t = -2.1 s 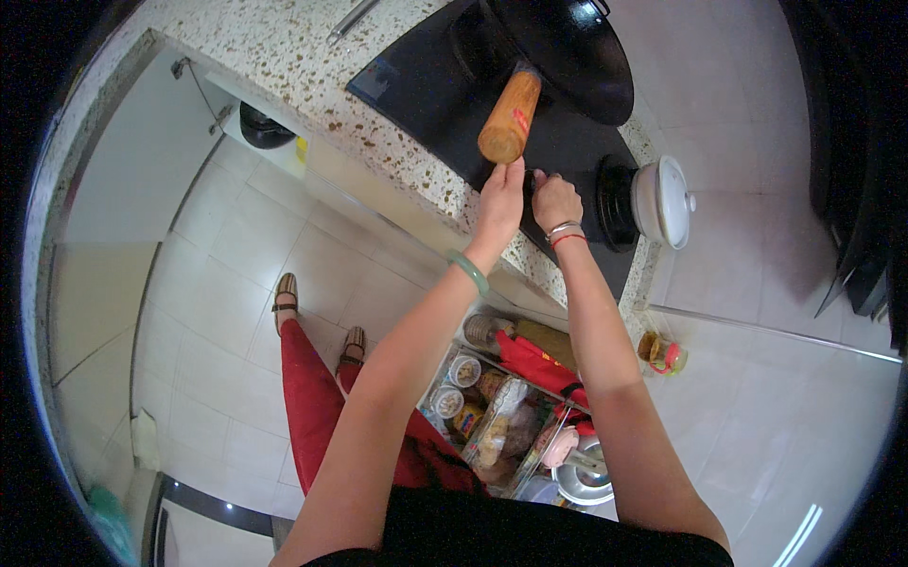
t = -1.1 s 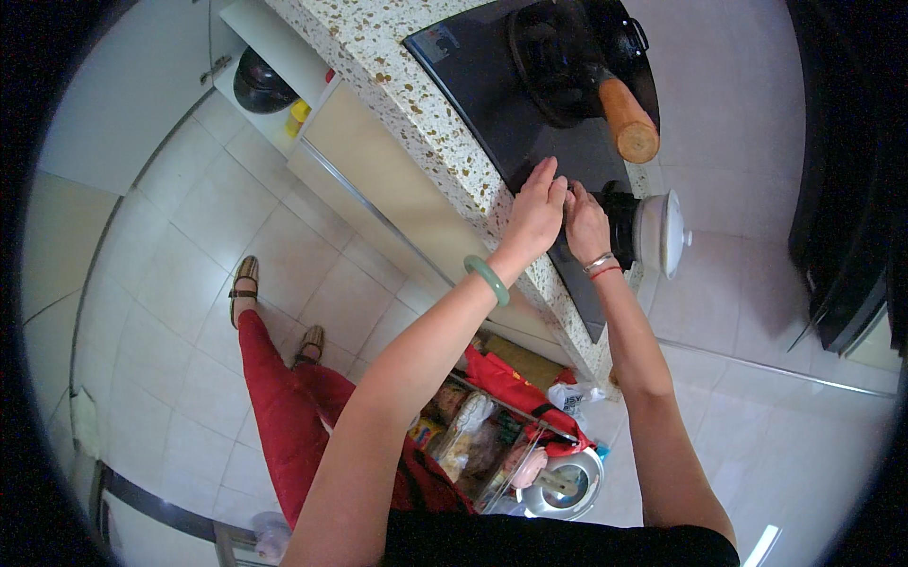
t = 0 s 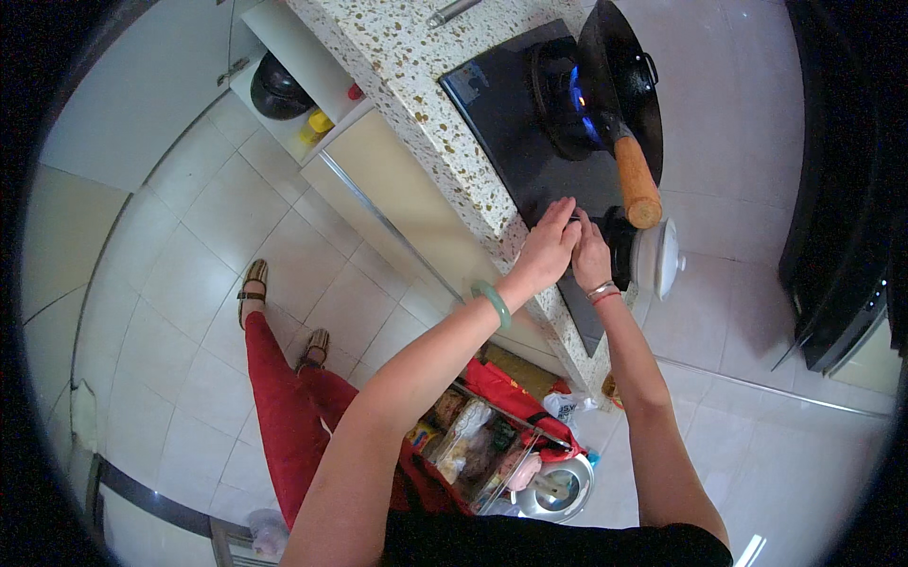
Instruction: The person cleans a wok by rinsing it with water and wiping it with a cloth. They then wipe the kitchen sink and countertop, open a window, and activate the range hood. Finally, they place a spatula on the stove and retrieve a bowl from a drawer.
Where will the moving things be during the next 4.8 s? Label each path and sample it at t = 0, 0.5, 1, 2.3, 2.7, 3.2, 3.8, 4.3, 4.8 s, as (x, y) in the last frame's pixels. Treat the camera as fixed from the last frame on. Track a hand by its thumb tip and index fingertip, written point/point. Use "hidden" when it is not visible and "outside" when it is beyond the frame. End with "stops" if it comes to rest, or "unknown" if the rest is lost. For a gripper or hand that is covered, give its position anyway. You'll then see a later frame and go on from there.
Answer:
metal slotted spatula: (457, 9) (457, 9) (457, 9) (457, 9) (457, 9) (485, 2) outside (669, 180) (635, 176)
right hand: (573, 228)/(580, 210) (574, 229)/(581, 208) (596, 222)/(595, 209) (565, 230)/(524, 183) (487, 24)/(456, 27) (424, 41)/(460, 44) outside/(548, 8) (644, 255)/(659, 247) (627, 231)/(638, 220)

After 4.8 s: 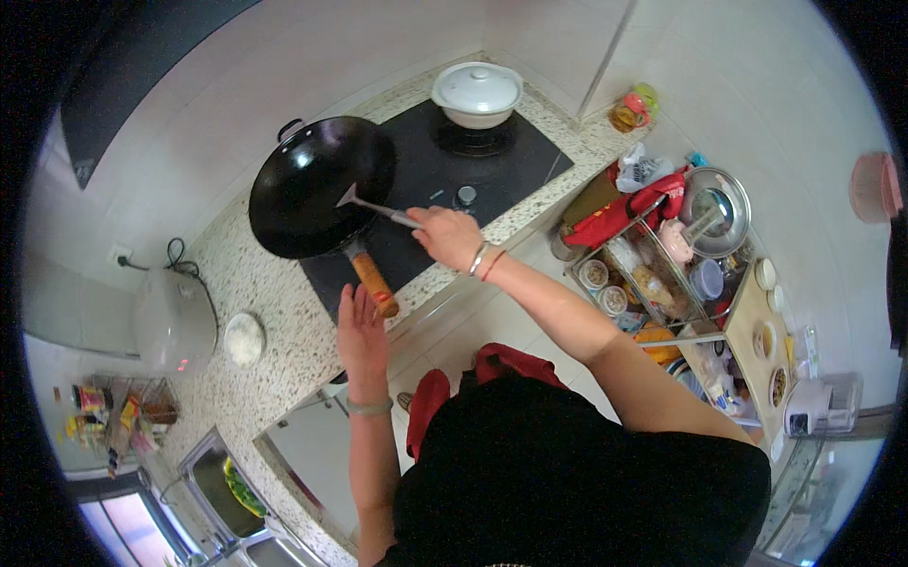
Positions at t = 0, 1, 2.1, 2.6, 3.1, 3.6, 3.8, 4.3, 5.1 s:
metal slotted spatula: (379, 210) (366, 209) (413, 169) (438, 168) (429, 173) (437, 166) stops
left hand: (341, 300)/(346, 287) (338, 309)/(341, 294) (410, 306)/(417, 289) (420, 252)/(421, 241) (425, 252)/(427, 241) (443, 260)/(449, 248) (467, 279)/(474, 267) (445, 301)/(454, 284) (451, 307)/(455, 289)
right hand: (417, 235)/(411, 216) (426, 234)/(418, 213) (500, 187)/(487, 185) (524, 170)/(511, 171) (497, 187)/(493, 175) (519, 198)/(503, 210) (529, 238)/(508, 252) (520, 244)/(492, 250) (523, 250)/(493, 255)

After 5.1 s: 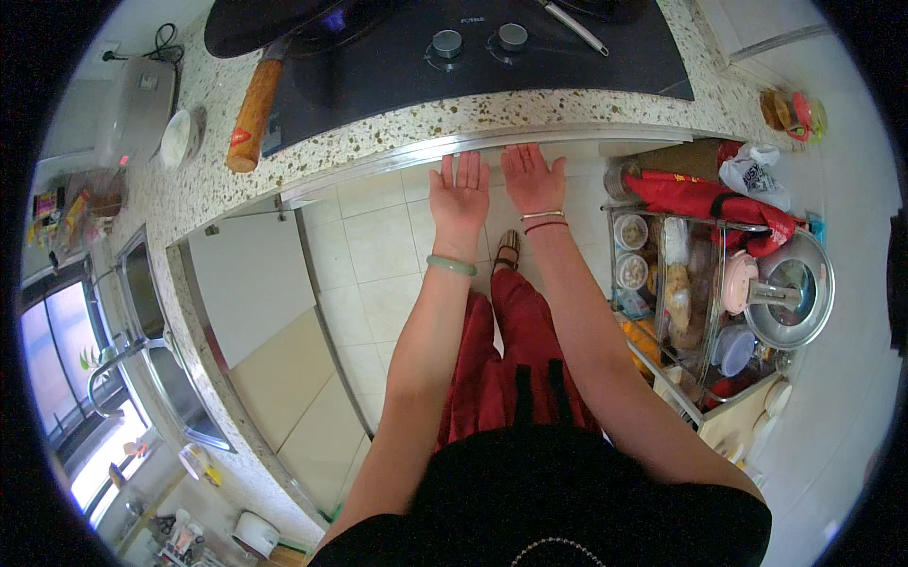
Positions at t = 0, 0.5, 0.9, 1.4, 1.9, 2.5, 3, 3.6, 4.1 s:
pull-out dish rack drawer: (480, 146) (499, 195) (504, 213) stops
white bowl with pink flowers: hidden hidden hidden hidden hidden hidden (579, 138) (559, 186) (340, 269)
left hand: (429, 173)/(449, 153) (451, 225)/(466, 217) (460, 254)/(476, 248) (558, 161)/(560, 155) (561, 129)/(555, 131) (558, 137)/(557, 141) (570, 151)/(578, 153) (489, 199)/(480, 179) (324, 264)/(330, 252)
right hand: (567, 155)/(525, 138) (576, 223)/(540, 209) (576, 254)/(542, 239) (588, 180)/(585, 175) (558, 159)/(561, 161) (558, 157)/(560, 160) (584, 168)/(594, 143) (604, 205)/(605, 175) (411, 245)/(405, 233)

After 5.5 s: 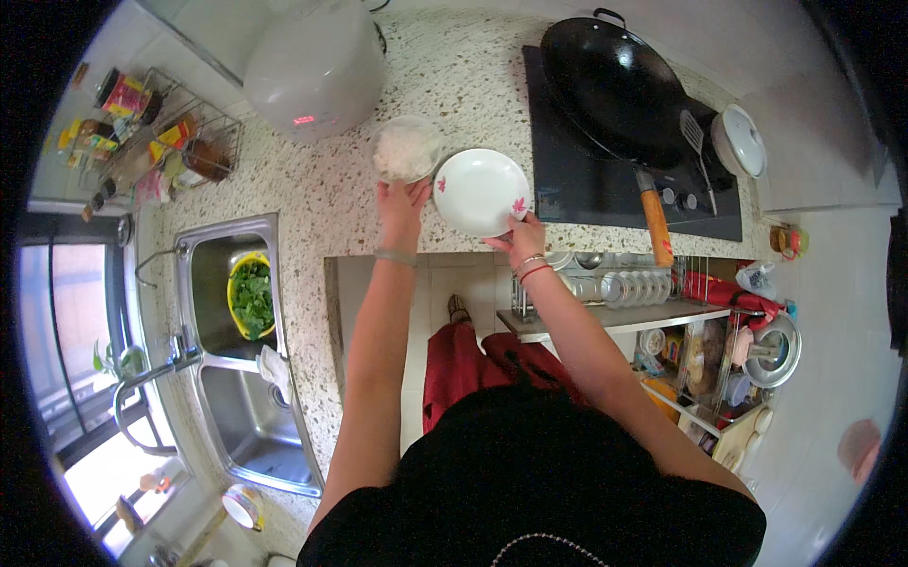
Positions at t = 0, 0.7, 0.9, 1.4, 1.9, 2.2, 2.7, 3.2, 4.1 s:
pull-out dish rack drawer: (617, 298) (617, 298) (617, 298) (617, 298) (616, 291) (612, 290) (613, 284) (613, 267) (605, 254)
white bowl with pink flowers: (481, 193) (457, 172) stops
small clear bowl of rice: (406, 149) (363, 167) stops
left hand: (399, 175)/(396, 168) (371, 209)/(371, 203) (404, 233)/(408, 225) (520, 280)/(536, 268) (593, 320)/(594, 321) (593, 317)/(596, 316) (595, 306)/(598, 303) (593, 278)/(598, 275) (596, 252)/(600, 251)
right hand: (508, 215)/(506, 207) (480, 202)/(475, 193) (478, 201)/(472, 194) (597, 263)/(565, 255) (662, 330)/(639, 322) (660, 323)/(635, 317) (660, 306)/(637, 300) (658, 281)/(634, 273) (660, 258)/(646, 256)

